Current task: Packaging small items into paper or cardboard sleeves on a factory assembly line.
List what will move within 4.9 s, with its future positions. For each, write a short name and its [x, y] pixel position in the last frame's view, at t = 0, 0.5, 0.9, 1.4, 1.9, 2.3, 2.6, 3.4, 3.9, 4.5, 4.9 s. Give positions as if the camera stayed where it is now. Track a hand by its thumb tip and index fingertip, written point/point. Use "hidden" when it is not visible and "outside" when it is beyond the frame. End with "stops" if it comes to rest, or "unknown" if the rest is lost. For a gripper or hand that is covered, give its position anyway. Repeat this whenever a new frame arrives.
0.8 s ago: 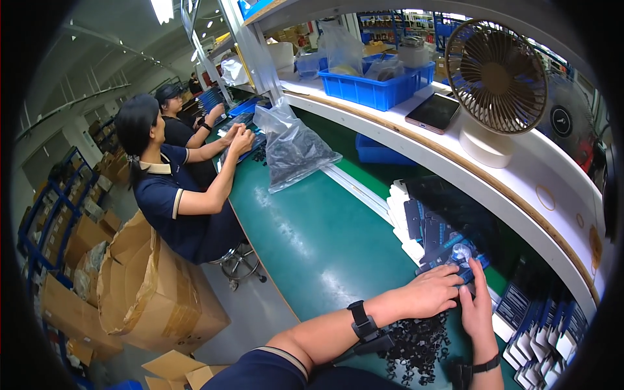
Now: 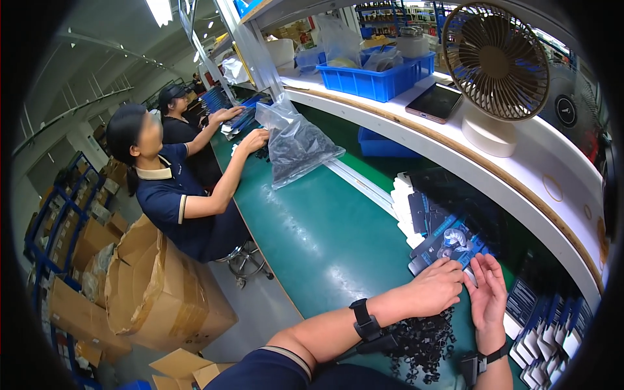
dark blue printed cardboard sleeve: [449, 248] [448, 239] [453, 238] [460, 245] [468, 242] [462, 233] [461, 231] [454, 249] [459, 262] [473, 264] [455, 298]
left hand: [455, 304]/[452, 295] [450, 290]/[454, 283] [445, 273]/[461, 252] [437, 267]/[455, 241] [443, 254]/[462, 246] [436, 241]/[454, 203] [436, 240]/[442, 199] [423, 211]/[432, 216] [424, 220]/[432, 223] [433, 222]/[441, 222] [452, 231]/[460, 231]
right hand: [491, 272]/[488, 255] [465, 282]/[469, 267] [458, 285]/[463, 263] [461, 288]/[469, 263] [493, 265]/[506, 247] [496, 260]/[503, 242] [498, 263]/[500, 244] [499, 262]/[500, 244] [501, 266]/[503, 260] [541, 262]/[511, 269] [478, 250]/[463, 258]

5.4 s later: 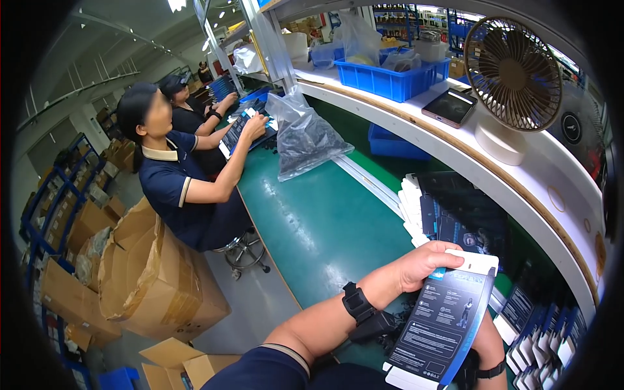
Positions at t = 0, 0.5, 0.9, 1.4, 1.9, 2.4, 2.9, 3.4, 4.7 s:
dark blue printed cardboard sleeve: [442, 320] [438, 323] [439, 322] [445, 324] [418, 298] [442, 286] [465, 298] [467, 291] [466, 276]
small black plastic hook: hidden hidden hidden hidden hidden [503, 249] [546, 267] [503, 255] [474, 249]
left hand: [463, 258]/[465, 264] [463, 265]/[468, 268] [463, 263]/[469, 266] [461, 262]/[468, 264] [426, 235]/[436, 235] [420, 224]/[432, 230] [456, 233]/[466, 241] [459, 233]/[466, 244] [461, 252]/[463, 246]
right hand: [462, 299]/[458, 292] [454, 299]/[455, 284] [462, 297]/[463, 286] [468, 286]/[473, 273] [480, 264]/[476, 258] [501, 259]/[504, 242] [546, 273]/[553, 248] [506, 266]/[509, 254] [477, 254]/[483, 251]

